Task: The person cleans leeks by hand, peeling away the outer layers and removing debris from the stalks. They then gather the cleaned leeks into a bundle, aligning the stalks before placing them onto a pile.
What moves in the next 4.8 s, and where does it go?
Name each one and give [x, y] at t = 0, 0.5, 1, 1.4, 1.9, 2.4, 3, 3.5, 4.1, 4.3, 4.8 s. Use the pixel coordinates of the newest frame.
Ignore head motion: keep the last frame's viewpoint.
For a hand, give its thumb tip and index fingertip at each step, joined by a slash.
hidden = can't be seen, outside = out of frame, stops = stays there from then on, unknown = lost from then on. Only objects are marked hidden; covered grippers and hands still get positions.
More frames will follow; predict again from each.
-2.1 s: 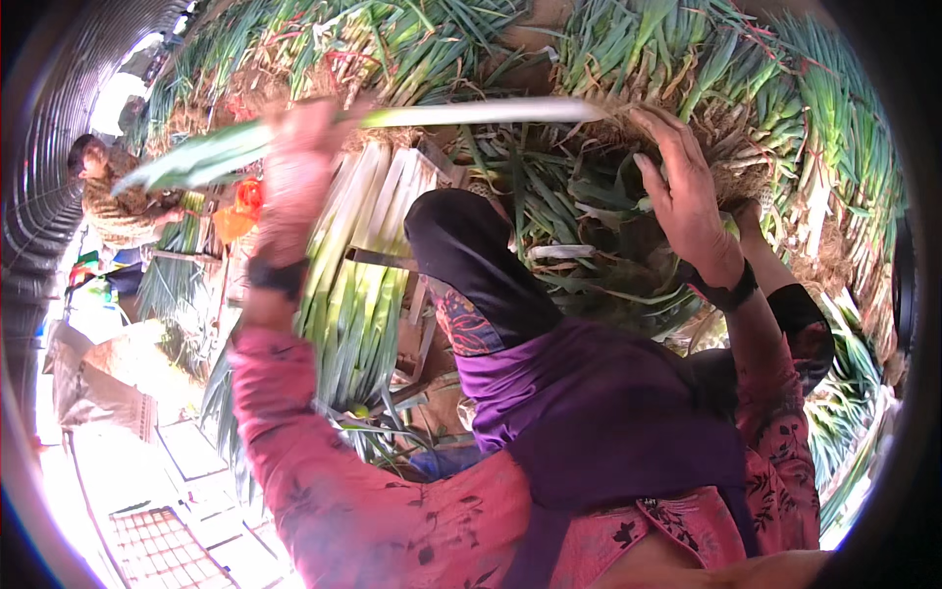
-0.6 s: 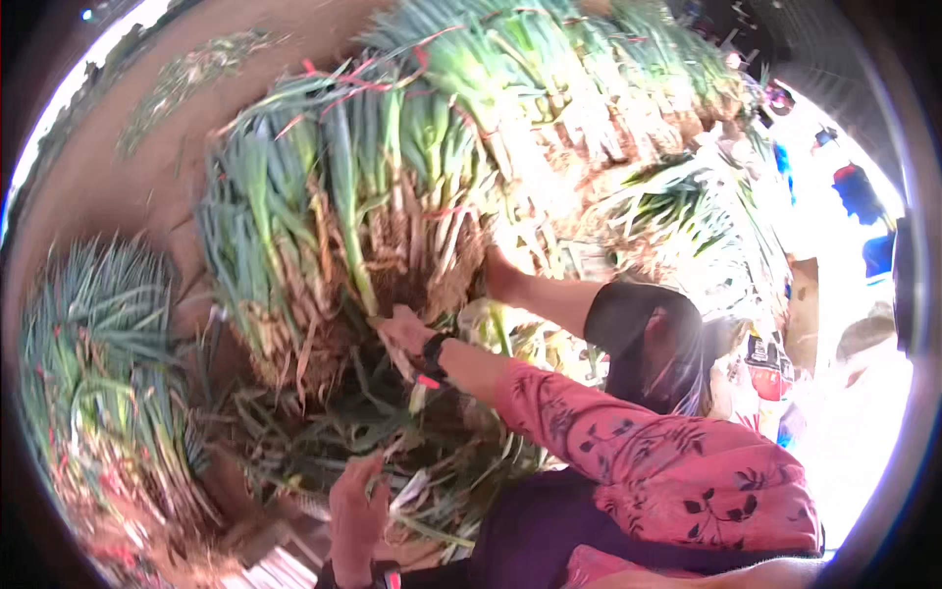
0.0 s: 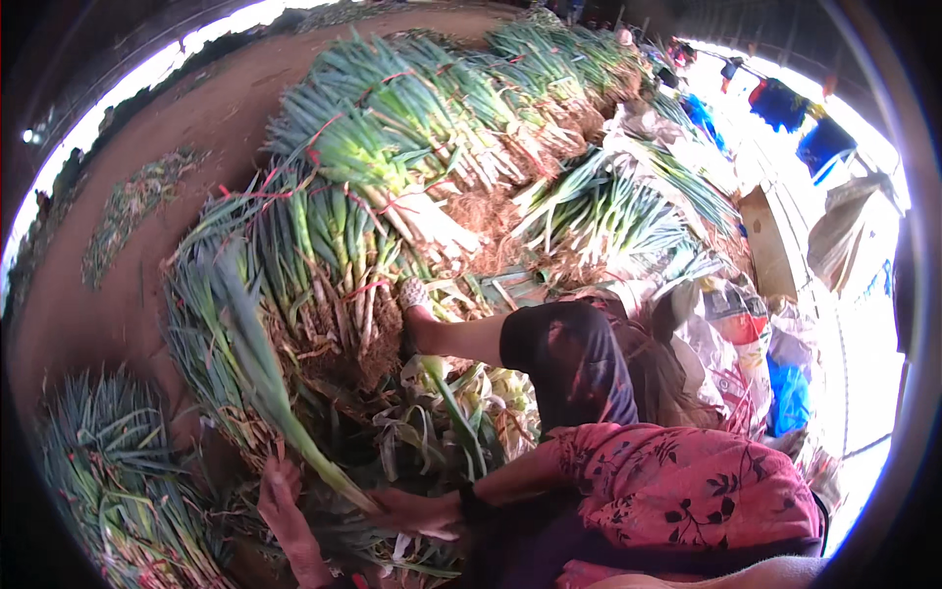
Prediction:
leek with white stalk and green leaves: [275, 405] [230, 504] [247, 513] [235, 534] [215, 524] [183, 497] [246, 378] [181, 427] [160, 421] [143, 430] [199, 387]
left hand: [282, 475]/[289, 465] [214, 514]/[210, 487] [211, 526]/[206, 501] [182, 552]/[171, 521] [226, 533]/[196, 520] [220, 523]/[208, 507] [292, 503]/[328, 506] [256, 482]/[213, 463] [384, 499]/[377, 494] [293, 517]/[265, 523] [359, 492]/[361, 505]
right hand: [370, 522]/[365, 515] [379, 541]/[366, 526] [332, 493]/[320, 479] [391, 483]/[372, 470] [342, 552]/[335, 544] [345, 542]/[348, 530] [352, 471]/[343, 463] [366, 490]/[362, 481] [382, 489]/[372, 460] [369, 503]/[361, 480] [404, 490]/[398, 459]

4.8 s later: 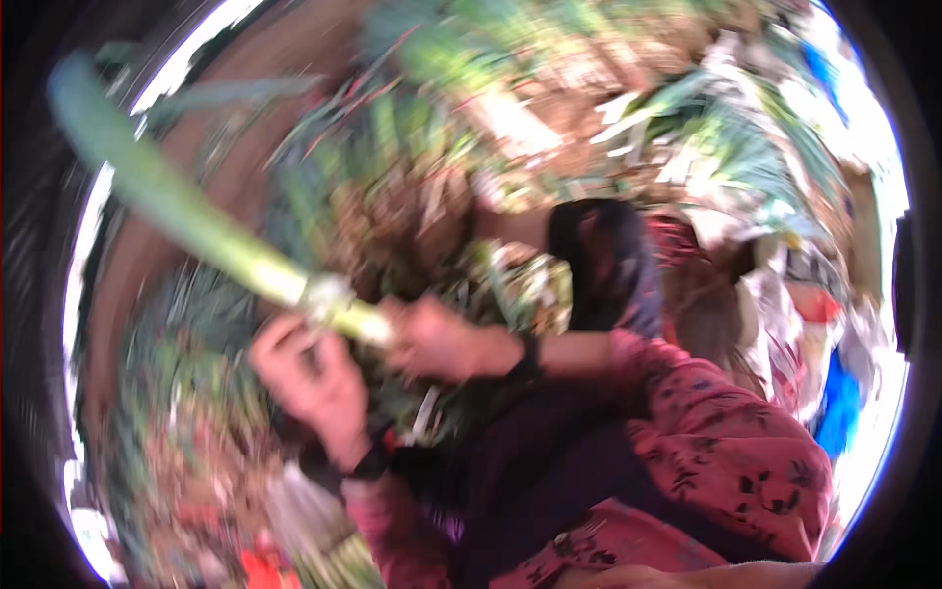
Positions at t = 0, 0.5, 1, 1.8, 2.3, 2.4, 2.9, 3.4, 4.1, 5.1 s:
leek with white stalk and green leaves: [235, 253] [207, 309] [233, 353] [244, 374] [241, 378] [242, 378] [232, 399] [230, 392] [228, 395] [260, 409]
left hand: [321, 330]/[313, 336] [200, 328]/[201, 295] [206, 361]/[215, 323] [212, 388]/[235, 354] [209, 397]/[227, 360] [211, 397]/[225, 357] [195, 420]/[198, 373] [211, 419]/[216, 379] [215, 410]/[224, 377] [217, 399]/[227, 383]
right hand: [386, 353]/[386, 324] [372, 363]/[366, 341] [340, 392]/[325, 389] [299, 382]/[295, 375] [301, 385]/[297, 378] [301, 383]/[299, 376] [372, 380]/[365, 374] [348, 377]/[338, 380] [399, 428]/[380, 420] [361, 406]/[375, 413]

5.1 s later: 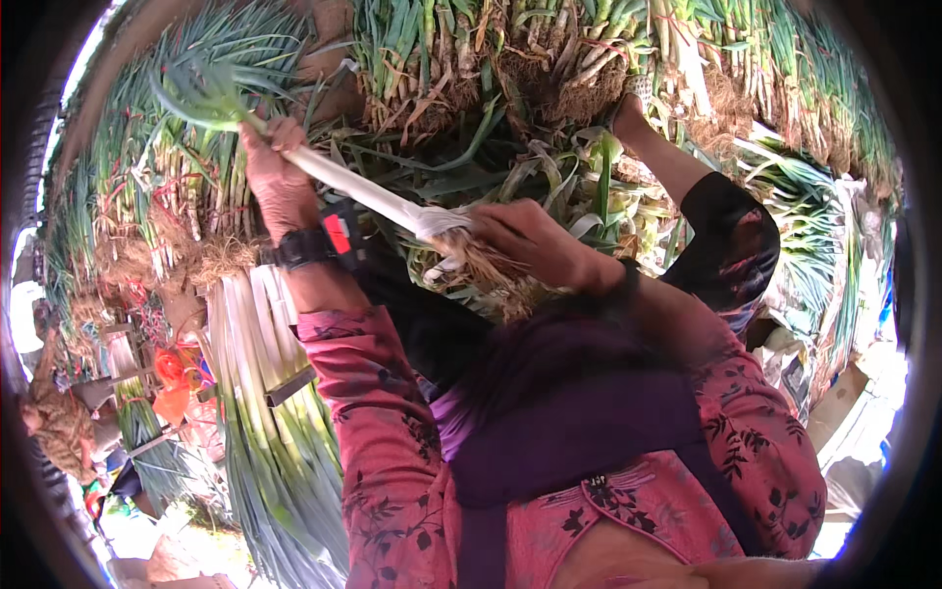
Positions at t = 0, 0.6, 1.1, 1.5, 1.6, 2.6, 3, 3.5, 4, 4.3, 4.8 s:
leek with white stalk and green leaves: [302, 156] [249, 157] [213, 162] [199, 186] [199, 187] [184, 251] [153, 454] [219, 335] [221, 324] [215, 310] hidden
left hand: [235, 123]/[261, 107] [208, 152]/[224, 125] [211, 160]/[232, 153] [197, 189]/[209, 172] [197, 192]/[220, 182] [147, 254]/[164, 236] [151, 528]/[142, 495] [283, 430]/[284, 418] [289, 449]/[245, 433] [264, 428]/[225, 408] [257, 280]/[239, 248]
right hand: [474, 224]/[474, 240] [434, 192]/[437, 173] [446, 199]/[444, 192] [428, 216]/[429, 210] [429, 217]/[428, 208] [359, 242]/[337, 218] [170, 315]/[159, 323] [243, 343]/[242, 337] [244, 338]/[247, 334] [233, 349]/[228, 342] [496, 220]/[495, 211]

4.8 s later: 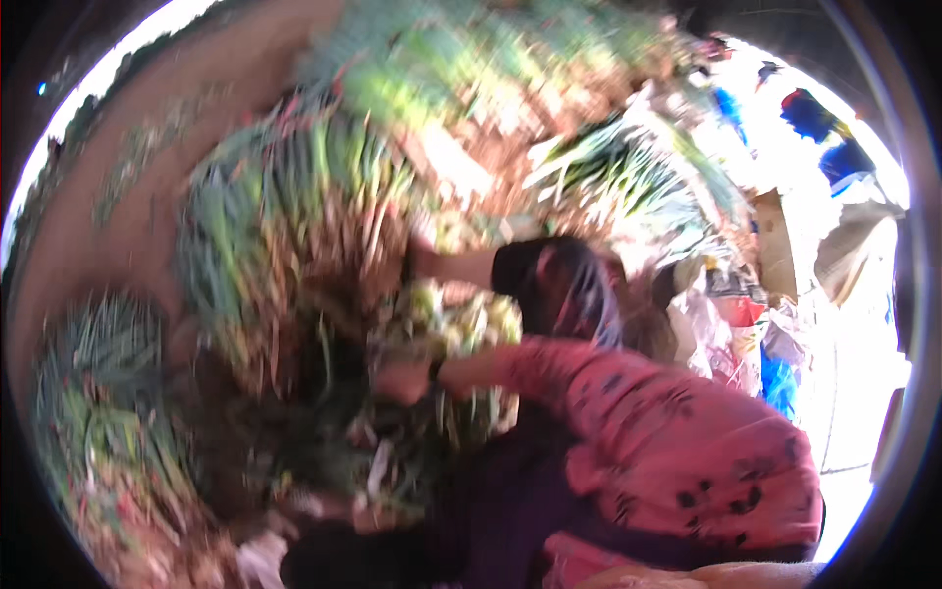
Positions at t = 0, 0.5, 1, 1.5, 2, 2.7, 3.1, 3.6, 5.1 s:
leek with white stalk and green leaves: hidden hidden hidden [322, 187] [327, 251] [321, 313] [237, 370] [223, 389] [235, 375]
left hand: [246, 552]/[217, 534] [322, 420]/[315, 395] [328, 442]/[313, 409] [327, 448]/[309, 411] [329, 456]/[319, 432] [264, 390]/[271, 381] [201, 383]/[212, 358] [198, 390]/[187, 373] [239, 395]/[236, 367]
right hand: [391, 406]/[385, 399] [390, 249]/[394, 244] [376, 263]/[366, 242] [330, 242]/[336, 222] [370, 356]/[377, 356] [371, 402]/[369, 395] [358, 445]/[357, 430] [263, 393]/[256, 396] [375, 437]/[376, 433]

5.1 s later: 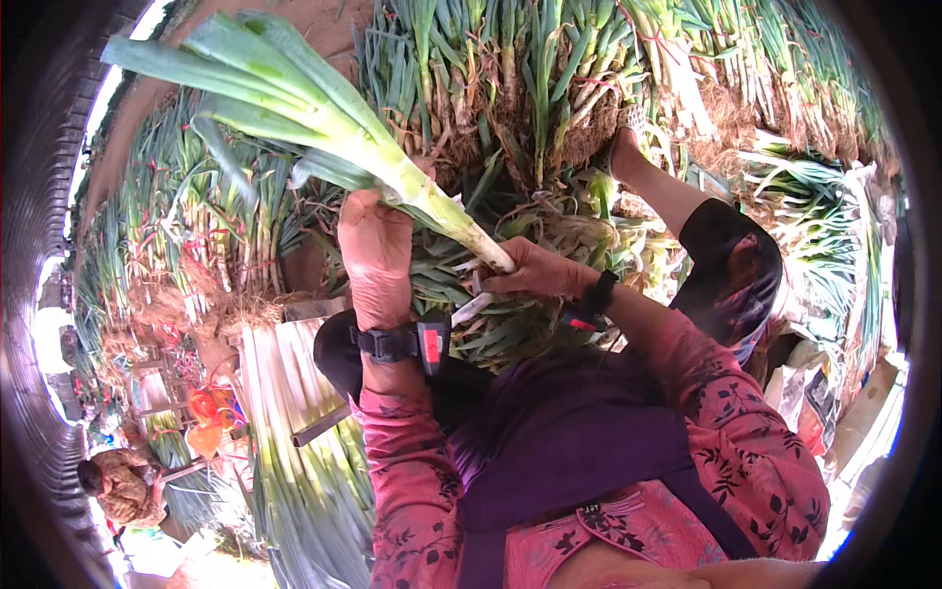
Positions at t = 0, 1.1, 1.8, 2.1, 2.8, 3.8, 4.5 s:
leek with white stalk and green leaves: [383, 159] [378, 124] [342, 158] [337, 175] [296, 203] [322, 210] [808, 136]
left hand: [378, 179]/[390, 151] [437, 191]/[423, 192] [307, 140]/[326, 121] [275, 151]/[298, 150] [234, 184]/[261, 157] [278, 161]/[284, 150] [389, 111]/[409, 117]
right hand: [485, 288]/[488, 284] [475, 263]/[476, 240] [465, 240]/[460, 223] [438, 289]/[424, 272] [407, 261]/[394, 233] [544, 275]/[538, 235] [786, 118]/[786, 118]

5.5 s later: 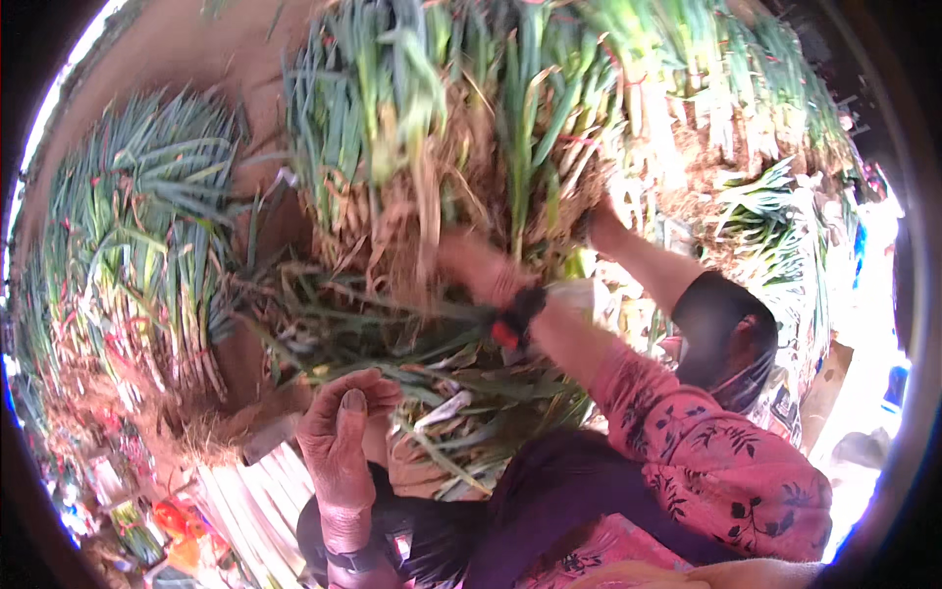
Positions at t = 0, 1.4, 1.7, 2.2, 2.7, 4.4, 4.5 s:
leek with white stalk and green leaves: [421, 140] [285, 279] [256, 322] [238, 362] [373, 167] [306, 201] [336, 187]
left hand: [352, 395]/[368, 380] [308, 349]/[317, 297] [250, 373]/[243, 329] [218, 401]/[203, 357] [380, 341]/[405, 327] [387, 407]/[363, 364] [466, 400]/[460, 360]
right hand: [434, 265]/[427, 250] [413, 315]/[398, 298] [451, 340]/[453, 334] [475, 414]/[465, 388] [503, 430]/[489, 398] [501, 368]/[518, 336] [507, 359]/[528, 325]

